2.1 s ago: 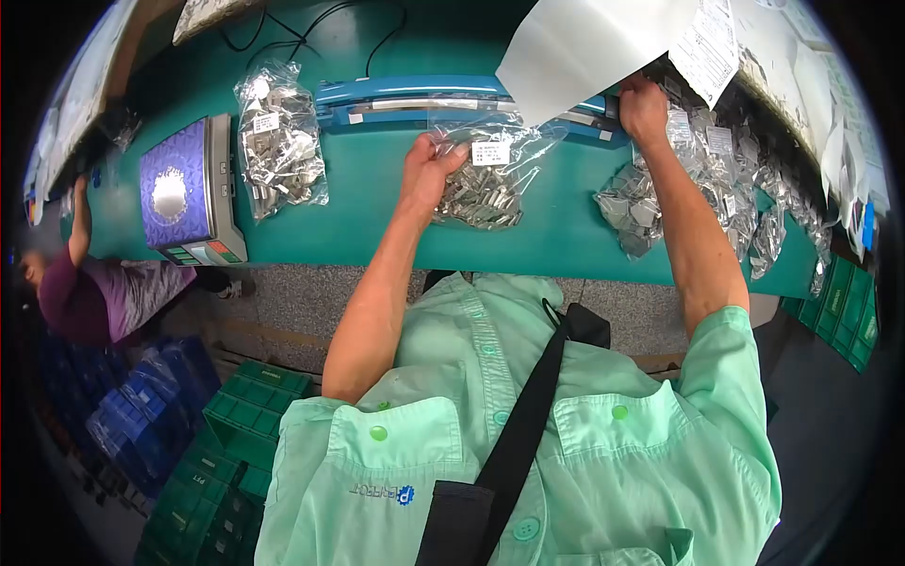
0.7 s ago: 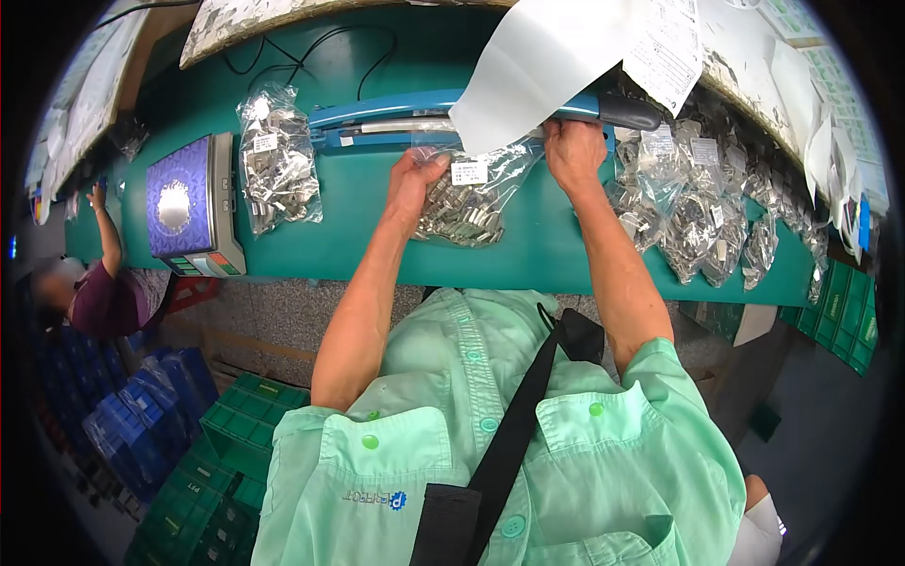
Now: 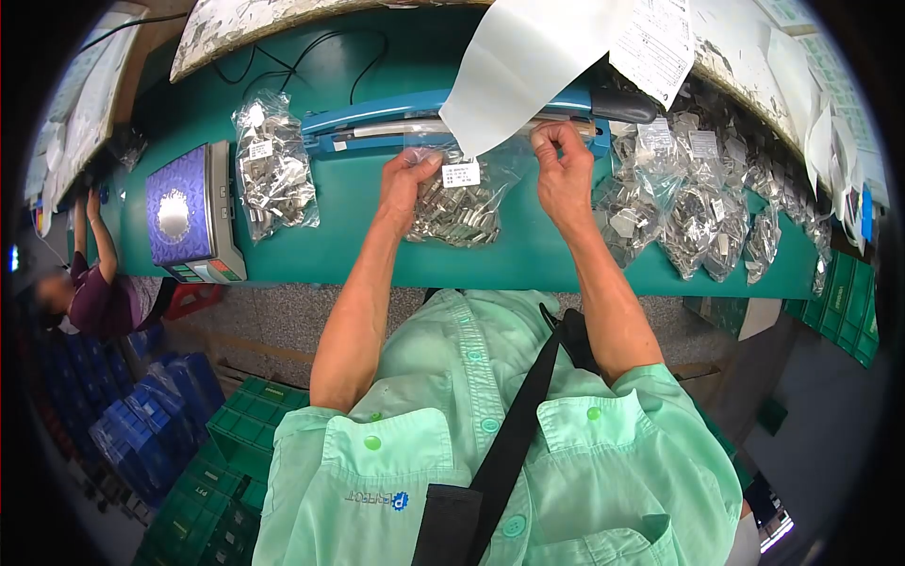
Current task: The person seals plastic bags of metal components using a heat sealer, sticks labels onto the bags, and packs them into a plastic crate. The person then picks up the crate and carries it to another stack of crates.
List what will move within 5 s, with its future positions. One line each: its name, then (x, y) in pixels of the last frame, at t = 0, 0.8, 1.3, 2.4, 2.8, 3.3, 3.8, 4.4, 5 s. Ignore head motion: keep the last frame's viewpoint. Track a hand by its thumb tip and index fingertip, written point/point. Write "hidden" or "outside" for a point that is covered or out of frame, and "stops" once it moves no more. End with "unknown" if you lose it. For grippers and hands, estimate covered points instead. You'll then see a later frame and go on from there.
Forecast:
clear bag of metal parts: (460, 197) (455, 205) (487, 240) (787, 323) (802, 305) (814, 275) stops
clear bag of metal parts: (762, 243) (762, 243) (762, 243) (762, 243) (762, 243) (762, 243) (762, 243) (767, 251) (802, 262)
left hand: (439, 157)/(439, 150) (446, 246)/(426, 178) (461, 258)/(466, 217) (779, 339)/(786, 308) (800, 311)/(804, 293) (811, 282)/(811, 264) (807, 278)/(812, 271) (778, 264)/(770, 243) (803, 270)/(803, 252)
right hand: (538, 136)/(537, 140) (472, 253)/(480, 189) (486, 261)/(482, 233) (789, 330)/(787, 323) (807, 309)/(805, 303) (818, 278)/(817, 275) (802, 265)/(798, 252) (774, 260)/(769, 254) (814, 271)/(815, 265)

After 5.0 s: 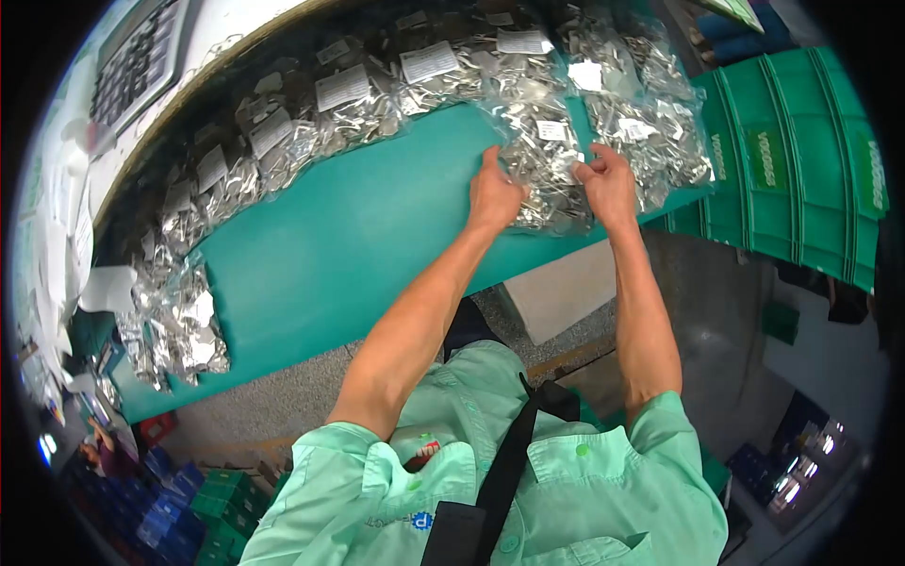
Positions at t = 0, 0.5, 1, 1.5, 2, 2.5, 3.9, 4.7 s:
clear bag of metal parts: (544, 163) (516, 141) (522, 163) stops
clear bag of metal parts: (195, 318) (195, 318) (212, 322) (373, 241) (463, 185) stops
clear bag of metal parts: (167, 333) (167, 333) (167, 333) (167, 333) (170, 339) (173, 346) (279, 296) (279, 296)
clear bag of metal parts: (139, 347) (139, 347) (139, 347) (139, 347) (139, 347) (139, 347) (149, 362) (247, 300)
left hand: (521, 190)/(501, 153) (238, 339)/(216, 328) (201, 342)/(191, 336) (358, 273)/(337, 229) (208, 332)/(189, 324) (166, 349)/(155, 343) (137, 366)/(131, 352) (226, 326)/(221, 291)
right hand: (573, 165)/(588, 145) (480, 185)/(490, 146) (206, 337)/(220, 311) (378, 235)/(389, 218) (348, 289)/(343, 273) (192, 349)/(195, 325) (166, 376)/(170, 361) (234, 312)/(250, 286)

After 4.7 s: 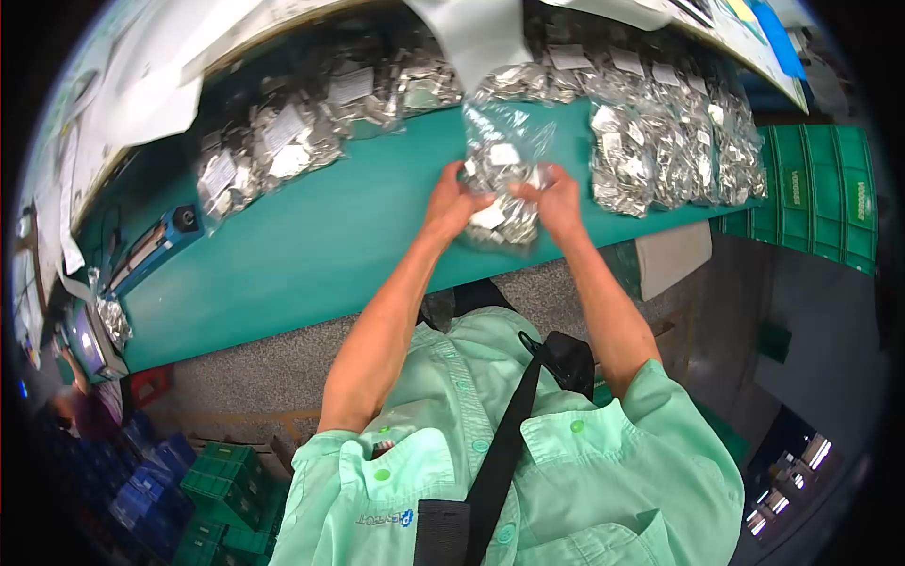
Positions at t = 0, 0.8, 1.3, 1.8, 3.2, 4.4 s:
clear bag of metal parts: (503, 184) (570, 166) hidden hidden hidden hidden
clear bag of metal parts: (112, 317) (112, 317) (112, 317) (122, 295) (137, 360) (142, 340)
left hand: (493, 198)/(464, 167) (385, 327)/(372, 311) (264, 428)/(262, 426) (251, 451)/(253, 448) (111, 349)/(109, 345) (112, 371)/(107, 373)
right hand: (512, 186)/(531, 168) (524, 174)/(536, 134) (187, 406)/(176, 394) (96, 282)/(99, 267) (112, 382)/(109, 381) (136, 359)/(134, 357)

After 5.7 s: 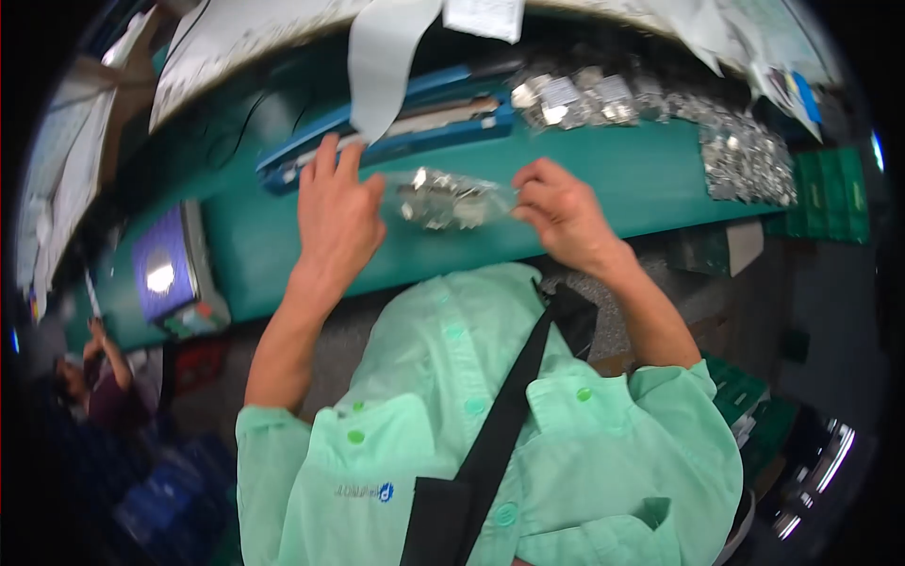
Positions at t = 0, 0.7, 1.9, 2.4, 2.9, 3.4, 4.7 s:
clear bag of metal parts: (445, 200) (429, 205) (413, 202) (393, 201) (399, 194) (402, 188) (407, 191)
left hand: (364, 200)/(370, 189) (360, 219)/(358, 216) (380, 195)/(366, 199) (331, 152)/(333, 169) (337, 143)/(341, 155) (343, 140)/(341, 153) (345, 145)/(348, 155)
right hand: (526, 211)/(531, 205) (522, 199)/(521, 188) (465, 166)/(467, 159) (422, 127)/(420, 147) (430, 111)/(433, 126) (435, 105)/(440, 110) (487, 72)/(483, 71)

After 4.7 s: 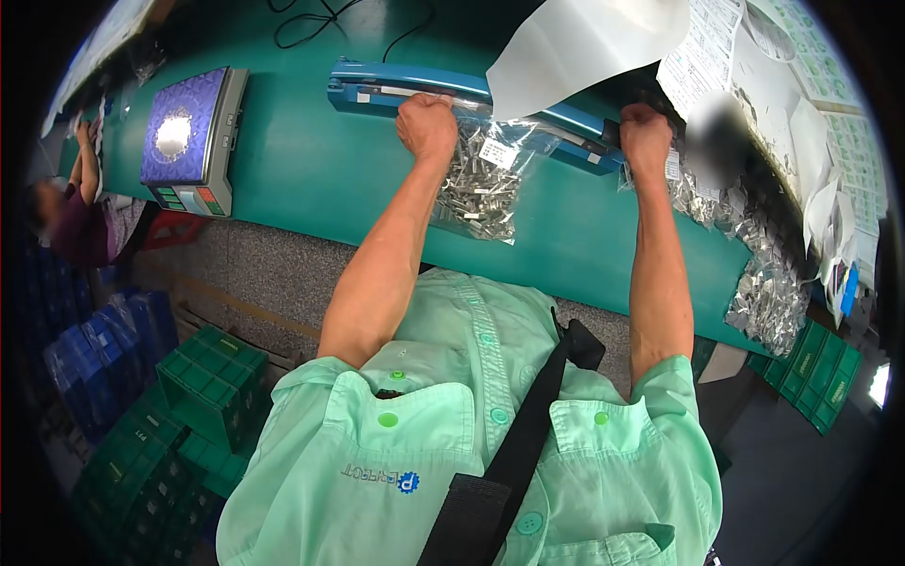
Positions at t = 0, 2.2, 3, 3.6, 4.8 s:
clear bag of metal parts: (484, 181) (480, 179) (478, 179) (479, 176) (521, 230)
left hand: (444, 98)/(441, 110) (456, 147)/(450, 133) (458, 137)/(452, 132) (459, 135)/(453, 133) (484, 239)/(491, 191)
right hand: (628, 116)/(622, 110) (624, 120)/(618, 110) (654, 109)/(644, 104) (585, 126)/(594, 124) (631, 241)/(625, 247)

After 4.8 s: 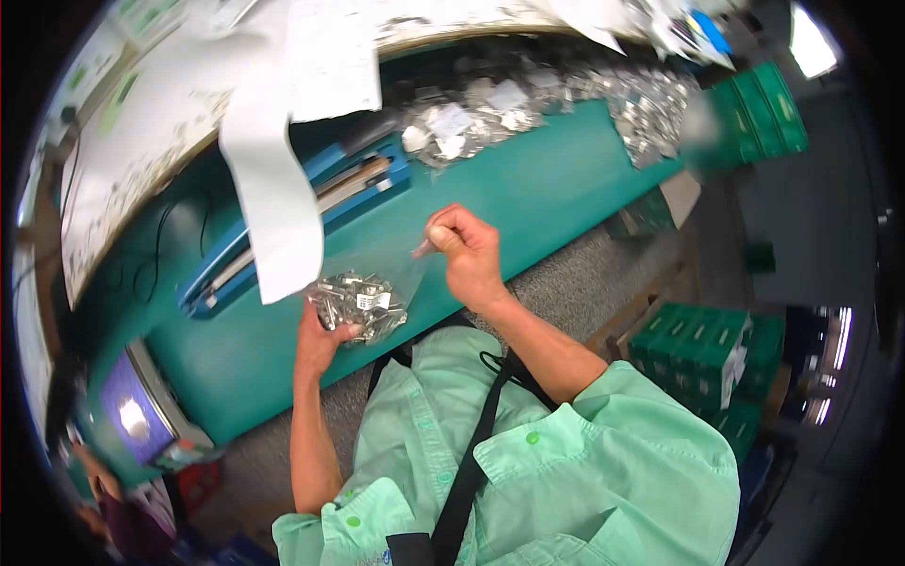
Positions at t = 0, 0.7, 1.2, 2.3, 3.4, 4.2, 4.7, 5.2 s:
clear bag of metal parts: (361, 300) (593, 164) (613, 141) (606, 147) (609, 147) (660, 164) stops
strip of white printed labels: hidden hidden (650, 29) (657, 63) (663, 61) (667, 76) (664, 97) (675, 153)
left hand: (356, 325)/(332, 287) (579, 175)/(562, 171) (604, 168)/(584, 169) (593, 173)/(580, 174) (597, 172)/(585, 173) (699, 101)/(685, 83) (696, 125)/(681, 110) (752, 265)/(738, 248)
right hand: (431, 227)/(432, 236) (623, 134)/(630, 125) (654, 130)/(648, 131) (699, 88)/(687, 66) (711, 92)/(692, 56) (716, 98)/(696, 81) (700, 105)/(684, 86) (682, 129)/(656, 123)

